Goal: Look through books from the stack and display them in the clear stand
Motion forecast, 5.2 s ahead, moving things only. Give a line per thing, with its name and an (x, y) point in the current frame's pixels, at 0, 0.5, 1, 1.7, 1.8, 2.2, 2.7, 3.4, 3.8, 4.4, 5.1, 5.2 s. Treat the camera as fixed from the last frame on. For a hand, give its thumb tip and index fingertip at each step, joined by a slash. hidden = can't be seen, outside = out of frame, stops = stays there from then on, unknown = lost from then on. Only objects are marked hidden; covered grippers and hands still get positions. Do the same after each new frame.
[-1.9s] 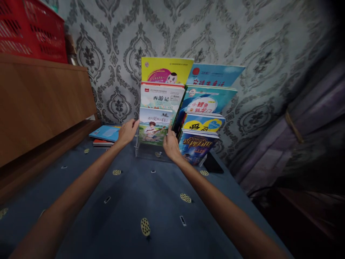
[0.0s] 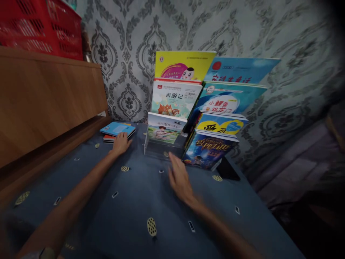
book with blue back and girl on front cover: (118, 129) (119, 132) (115, 147) (139, 191) (149, 195) (158, 193) (154, 194) (155, 194) (153, 192) (144, 194) (140, 189) (141, 189)
left hand: (131, 139)/(129, 134) (124, 142)/(124, 137) (113, 159)/(119, 156) (134, 219)/(150, 210) (139, 225)/(156, 221) (137, 218)/(157, 211) (143, 180)/(148, 169) (140, 176)/(143, 162) (142, 175)/(145, 163) (151, 173)/(153, 169) (161, 195)/(159, 190) (162, 194)/(158, 193)
right hand: (171, 167)/(169, 151) (164, 183)/(159, 172) (164, 184)/(158, 175) (163, 185)/(157, 177) (164, 185)/(159, 177) (164, 188)/(159, 180) (161, 191)/(155, 180) (149, 175)/(150, 164) (162, 177)/(162, 167) (171, 175)/(165, 171) (172, 180)/(165, 176) (173, 179)/(166, 174)

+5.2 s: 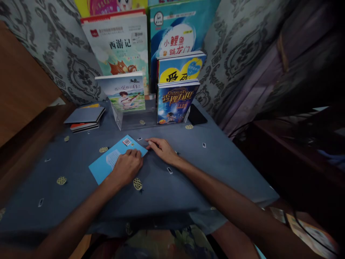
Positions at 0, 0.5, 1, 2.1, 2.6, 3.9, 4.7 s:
book with blue back and girl on front cover: (117, 161) (118, 162) (118, 161) (115, 158) (119, 149) stops
left hand: (141, 157)/(139, 158) (138, 153)/(137, 155) (138, 154)/(137, 157) (118, 165)/(119, 153) (131, 169)/(128, 151) (128, 159)/(130, 162) (130, 170)/(134, 165)
right hand: (148, 142)/(142, 140) (151, 138)/(144, 135) (151, 137)/(144, 134) (138, 150)/(134, 145) (136, 136)/(135, 131) (136, 156)/(130, 158) (137, 167)/(131, 165)

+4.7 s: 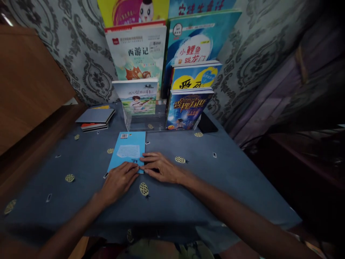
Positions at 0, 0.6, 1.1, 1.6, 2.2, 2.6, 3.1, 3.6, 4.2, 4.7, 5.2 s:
book with blue back and girl on front cover: (128, 151) (128, 152) (129, 153) (131, 156) (133, 162) stops
left hand: (137, 174)/(141, 169) (116, 175)/(116, 155) (122, 154)/(122, 141) (126, 144)/(124, 136) (126, 148)/(125, 141) (136, 146)/(140, 139) (145, 145)/(149, 139) (146, 157)/(152, 152) (143, 194)/(154, 186) (111, 192)/(120, 185) (126, 176)/(126, 167)
right hand: (145, 171)/(138, 169) (143, 174)/(135, 166) (139, 146)/(139, 136) (140, 150)/(141, 138) (140, 176)/(138, 156) (140, 175)/(139, 156) (143, 168)/(140, 154) (157, 146)/(151, 139) (147, 162)/(143, 160) (147, 164)/(142, 162) (148, 161)/(144, 159)

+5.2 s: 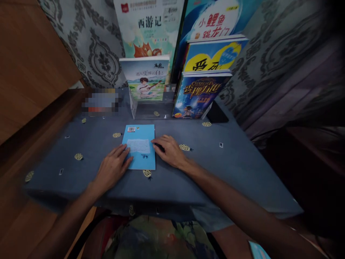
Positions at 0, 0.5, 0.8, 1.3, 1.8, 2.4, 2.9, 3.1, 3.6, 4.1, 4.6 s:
book with blue back and girl on front cover: (139, 146) (134, 146) (127, 145) (127, 144) (128, 144) (127, 144) (126, 144) (127, 144) (126, 143) (125, 143) (125, 141)
left hand: (131, 158)/(131, 150) (136, 145)/(134, 139) (143, 147)/(137, 137) (144, 144)/(140, 145) (141, 138)/(139, 143) (143, 142)/(140, 147) (143, 143)/(140, 146) (143, 142)/(140, 145) (143, 145)/(141, 147) (114, 167)/(129, 152) (127, 161)/(134, 153)
right hand: (153, 146)/(149, 144) (144, 158)/(140, 155) (138, 172)/(132, 171) (154, 144)/(155, 153) (165, 129)/(158, 136) (162, 133)/(157, 125) (160, 131)/(155, 123) (159, 131)/(154, 122) (156, 135)/(151, 131) (148, 137)/(146, 130) (141, 133)/(139, 127)

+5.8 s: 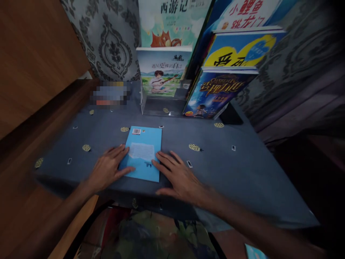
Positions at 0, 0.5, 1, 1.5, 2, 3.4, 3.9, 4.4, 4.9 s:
book with blue back and girl on front cover: (142, 152) (150, 170) (161, 118) (163, 140) (160, 141) (147, 146) (147, 146) stops
left hand: (133, 168)/(129, 148) (124, 188)/(134, 167) unknown
right hand: (154, 195)/(150, 161) (170, 194)/(160, 182) (175, 134)/(170, 137) (174, 138)/(179, 148) (172, 136)/(172, 142) (179, 133)/(172, 128) (183, 132)/(175, 126) (184, 131)/(175, 127) (177, 138)/(172, 138)

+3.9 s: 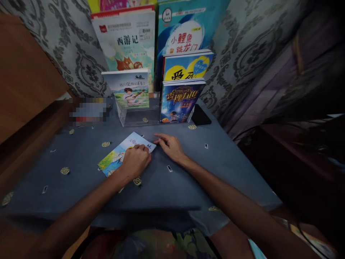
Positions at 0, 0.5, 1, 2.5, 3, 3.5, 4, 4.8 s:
book with blue back and girl on front cover: (127, 158) (127, 158) (129, 157) (126, 145) (126, 144) (127, 144) (127, 145) (129, 143)
left hand: (149, 153)/(146, 154) (149, 151)/(146, 154) (122, 179)/(132, 161) (129, 162)/(132, 157) (130, 164)/(133, 158) (141, 138)/(145, 132) (127, 142)/(127, 134) (118, 132)/(120, 131)
right hand: (159, 139)/(152, 135) (158, 139)/(151, 136) (154, 145)/(150, 146) (144, 149)/(136, 146) (139, 166)/(132, 165) (139, 169)/(133, 171) (138, 163)/(132, 160) (136, 144)/(140, 133)

